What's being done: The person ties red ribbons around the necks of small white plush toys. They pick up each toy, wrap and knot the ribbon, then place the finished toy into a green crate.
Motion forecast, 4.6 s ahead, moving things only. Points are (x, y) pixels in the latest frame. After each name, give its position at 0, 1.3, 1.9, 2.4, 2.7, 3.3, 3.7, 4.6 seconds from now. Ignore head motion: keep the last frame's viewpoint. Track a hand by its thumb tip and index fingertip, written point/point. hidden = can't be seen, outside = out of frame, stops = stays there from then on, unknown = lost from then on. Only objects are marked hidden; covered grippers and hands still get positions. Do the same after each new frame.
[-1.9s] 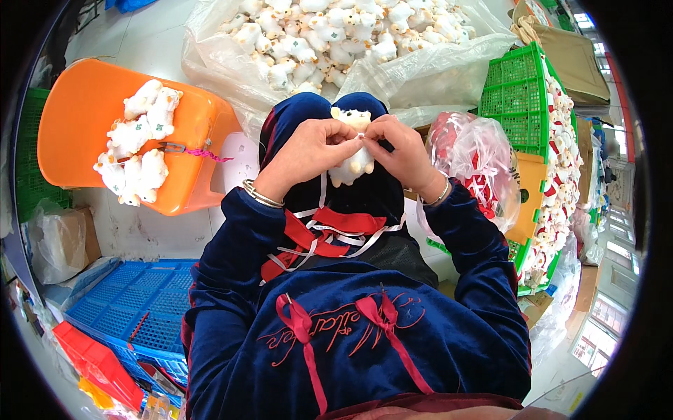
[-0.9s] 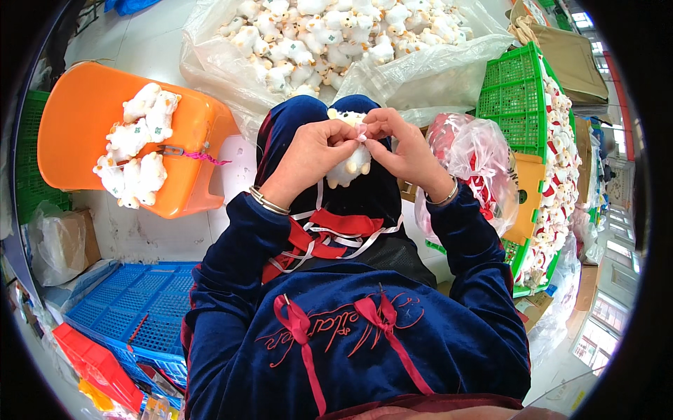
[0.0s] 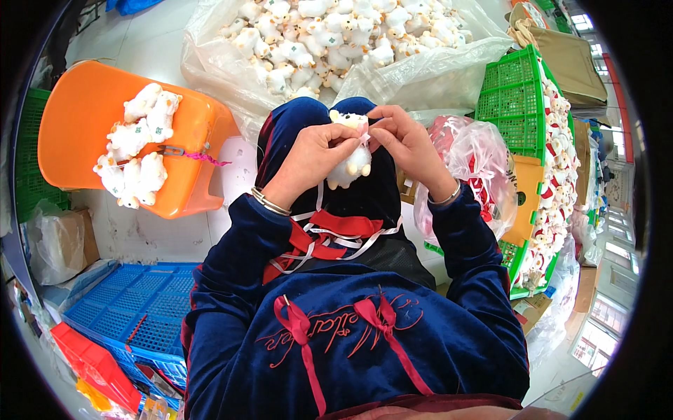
right hand: (372, 130)/(367, 123) (367, 140)/(373, 139) (359, 129)/(367, 130) (374, 131)/(380, 129) (361, 130)/(365, 128) (363, 148)/(363, 146) (360, 143)/(364, 136) (362, 140)/(359, 135)

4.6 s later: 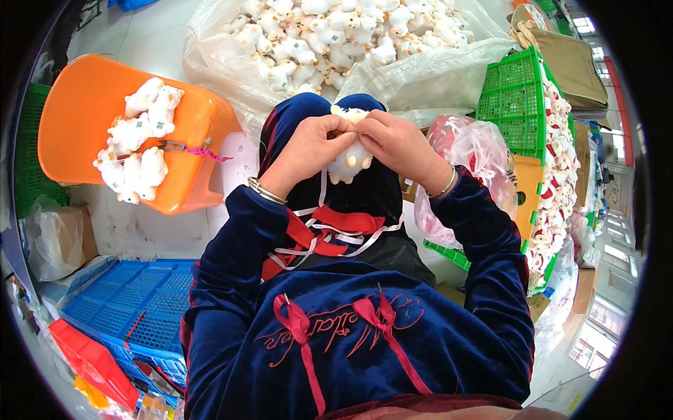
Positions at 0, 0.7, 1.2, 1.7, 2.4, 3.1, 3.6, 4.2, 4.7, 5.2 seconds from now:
left hand: (355, 136)/(353, 138) (352, 143)/(354, 143) (350, 135)/(349, 136) (352, 143)/(349, 142) (350, 142)/(348, 141) (355, 142)/(349, 141) (354, 143)/(350, 140) (343, 146)/(342, 144) stops
right hand: (365, 137)/(362, 131) (361, 144)/(363, 137) (360, 145)/(361, 137) (362, 144)/(366, 138) (363, 147)/(367, 139) (389, 135)/(385, 125) (365, 133)/(364, 139) (380, 133)/(377, 134) (375, 139)/(369, 133) (386, 141)/(377, 136)

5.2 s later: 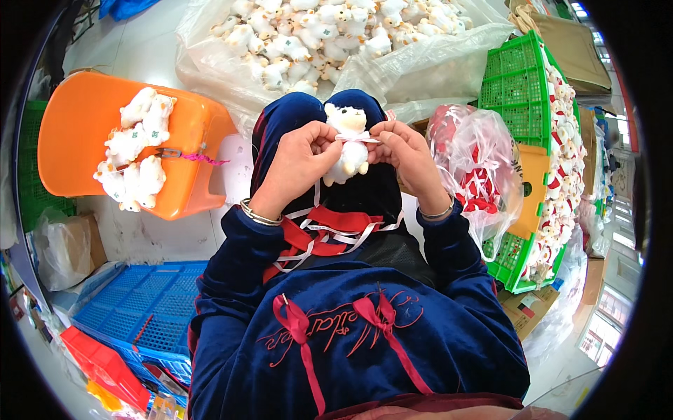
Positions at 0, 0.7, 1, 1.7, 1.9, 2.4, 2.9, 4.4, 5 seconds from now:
small white plush toy: (346, 144) (345, 143) (344, 144) (343, 143) (343, 143) (344, 144) (342, 145) (333, 149) (333, 147)
red cape with pale ribbon ties: (352, 138) (355, 139) (355, 138) (355, 134) (354, 133) (354, 135) (348, 140) (335, 147) (334, 144)
left hand: (339, 144)/(337, 142) (339, 141)/(338, 138) (338, 138)/(343, 133) (348, 136)/(336, 136) (345, 135)/(334, 136) (347, 138)/(338, 139) (336, 136)/(332, 140) (322, 144)/(323, 149) (326, 155)/(326, 142)
right hand: (380, 137)/(371, 132) (377, 142)/(370, 143) (382, 131)/(371, 135) (375, 124)/(369, 127) (373, 127)/(372, 122) (364, 129)/(363, 132) (363, 132)/(361, 140) (356, 142)/(349, 144) (348, 141)/(342, 143)

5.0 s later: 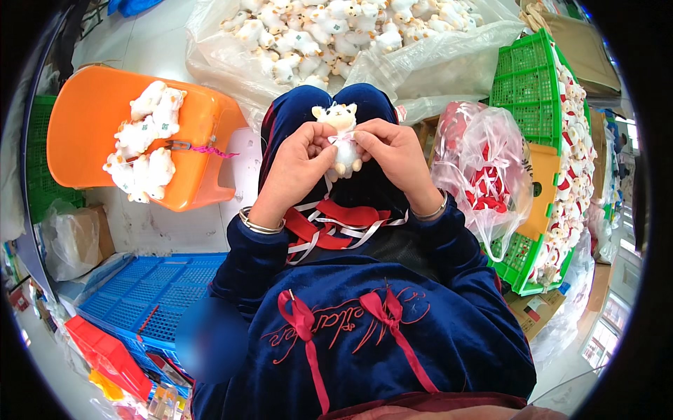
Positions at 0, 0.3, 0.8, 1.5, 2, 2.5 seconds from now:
left hand: (334, 149)/(335, 136) (336, 148)/(335, 134) (334, 151)/(335, 131) (335, 130)/(331, 137) (322, 128)/(327, 143) (333, 126)/(335, 137)

